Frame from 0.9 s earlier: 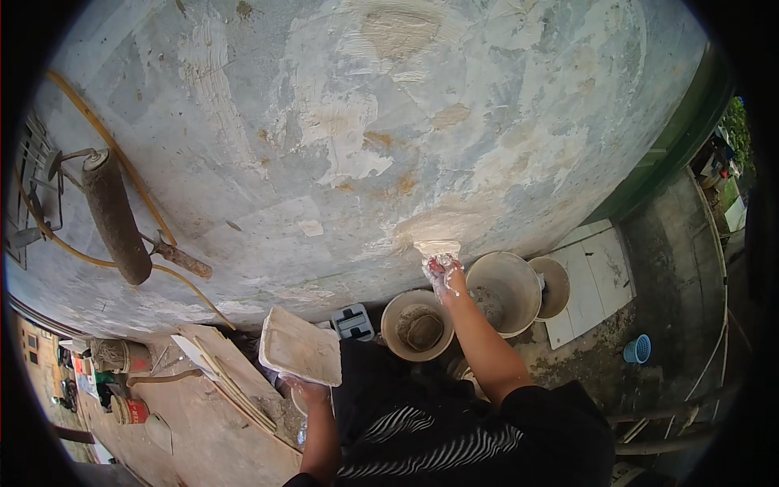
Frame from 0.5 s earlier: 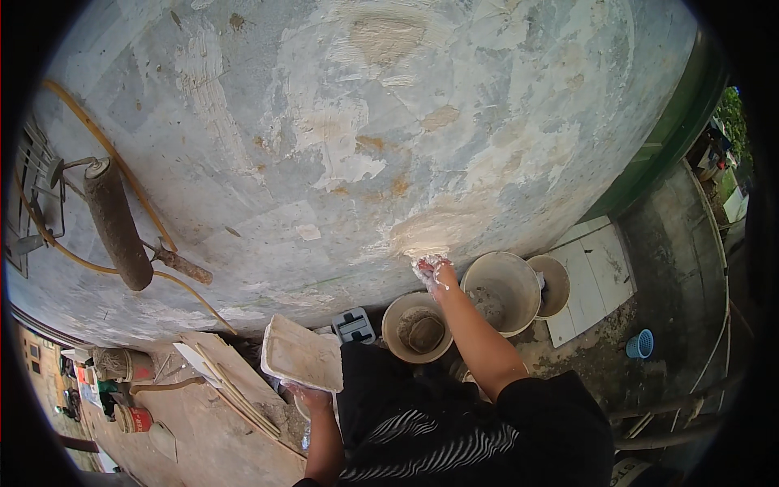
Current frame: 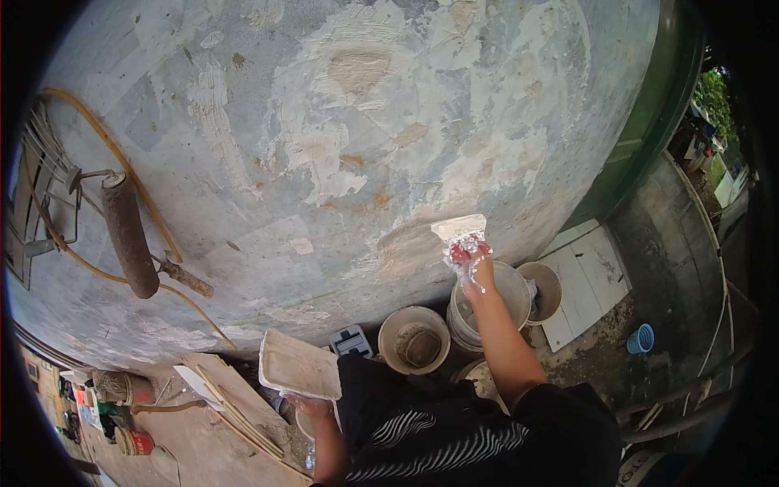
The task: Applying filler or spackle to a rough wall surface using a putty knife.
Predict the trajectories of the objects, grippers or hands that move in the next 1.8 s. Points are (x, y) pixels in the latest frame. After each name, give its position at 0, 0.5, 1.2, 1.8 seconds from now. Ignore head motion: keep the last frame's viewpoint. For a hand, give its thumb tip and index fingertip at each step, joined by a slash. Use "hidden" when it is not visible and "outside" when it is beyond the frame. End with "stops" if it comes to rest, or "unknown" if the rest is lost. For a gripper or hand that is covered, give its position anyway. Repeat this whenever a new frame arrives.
filler-covered putty knife: (461, 234) (443, 227) (497, 254) (466, 224)
white rectangular plastic filler tub: (299, 366) (302, 366) (322, 355) (294, 370)
left hand: (324, 380)/(290, 385) (305, 391)/(288, 374) (302, 387)/(304, 354) (272, 392)/(275, 363)
right hand: (464, 242)/(463, 242) (453, 236)/(451, 232) (514, 265)/(508, 261) (482, 243)/(479, 230)

